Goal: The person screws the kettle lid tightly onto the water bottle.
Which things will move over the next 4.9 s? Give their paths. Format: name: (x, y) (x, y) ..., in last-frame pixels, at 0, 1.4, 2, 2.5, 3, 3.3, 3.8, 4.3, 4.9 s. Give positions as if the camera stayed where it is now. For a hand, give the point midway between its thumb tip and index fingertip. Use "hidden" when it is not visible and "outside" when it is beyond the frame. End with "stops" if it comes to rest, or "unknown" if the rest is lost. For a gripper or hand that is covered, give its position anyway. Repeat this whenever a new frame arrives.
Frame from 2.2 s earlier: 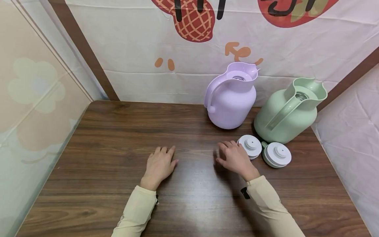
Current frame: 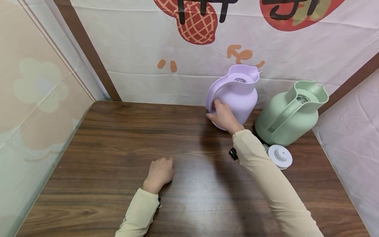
lavender thermos jug: (233, 100) (232, 101) (229, 101) (227, 102) (224, 105) (221, 108) (216, 111) (209, 114) (202, 116)
left hand: (166, 165) (166, 167) (165, 167) (164, 167) (165, 164) (166, 159) (169, 142) (174, 136) (172, 133)
right hand: (201, 110) (206, 114) (208, 117) (213, 121) (212, 126) (211, 130) (205, 136) (200, 140) (191, 142)

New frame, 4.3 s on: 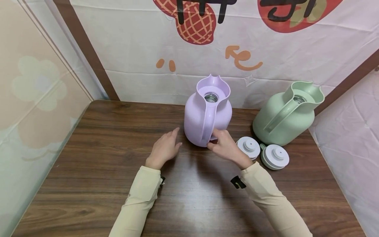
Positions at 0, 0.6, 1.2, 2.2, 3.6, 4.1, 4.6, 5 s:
lavender thermos jug: (208, 113) (201, 115) stops
left hand: (172, 135) (170, 132) (170, 131) (181, 145) stops
right hand: (199, 139) (190, 142) (187, 142) (195, 144) (233, 141) (234, 143) stops

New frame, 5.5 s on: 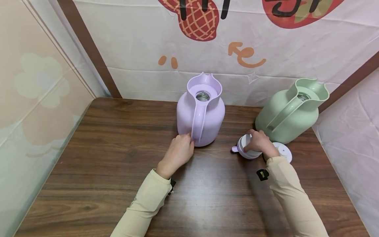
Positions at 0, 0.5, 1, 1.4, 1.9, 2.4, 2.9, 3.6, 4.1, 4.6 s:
lavender and white screw lid: (249, 146) (249, 144) (249, 140) (253, 134) (254, 124) (253, 115) (254, 107) (252, 97) (246, 87) (239, 81)
right hand: (238, 142) (237, 139) (240, 135) (243, 129) (246, 119) (245, 110) (248, 103) (245, 90) (238, 81) (231, 73)

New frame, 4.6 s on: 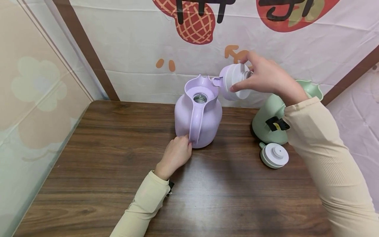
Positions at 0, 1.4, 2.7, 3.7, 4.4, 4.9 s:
lavender and white screw lid: (235, 82) (217, 75) (203, 82) (203, 84) stops
right hand: (227, 75) (213, 71) (199, 80) (201, 86) (203, 83) (195, 80)

